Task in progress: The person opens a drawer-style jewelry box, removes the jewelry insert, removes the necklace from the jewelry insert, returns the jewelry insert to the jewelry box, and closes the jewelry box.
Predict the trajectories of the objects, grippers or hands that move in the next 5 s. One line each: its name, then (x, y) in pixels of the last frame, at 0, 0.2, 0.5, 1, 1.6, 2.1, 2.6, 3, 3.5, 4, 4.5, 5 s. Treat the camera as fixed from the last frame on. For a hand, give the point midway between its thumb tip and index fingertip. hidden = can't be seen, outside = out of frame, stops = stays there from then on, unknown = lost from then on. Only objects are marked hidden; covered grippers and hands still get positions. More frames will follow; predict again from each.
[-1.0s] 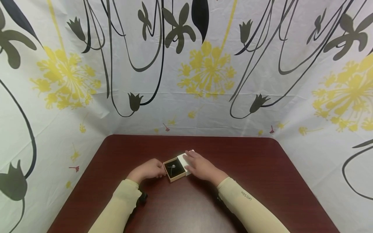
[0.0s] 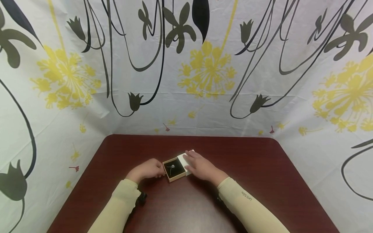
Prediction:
left hand: (166, 175) (166, 175) (165, 175) (165, 175) (162, 175) (161, 176) (160, 175) (160, 176) (159, 175) (160, 170) (158, 163) (159, 162)

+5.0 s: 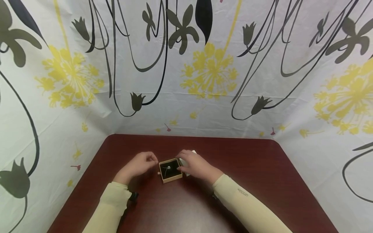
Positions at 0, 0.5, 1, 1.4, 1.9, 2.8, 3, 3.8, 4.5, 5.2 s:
right hand: (180, 164) (175, 168) (175, 170) stops

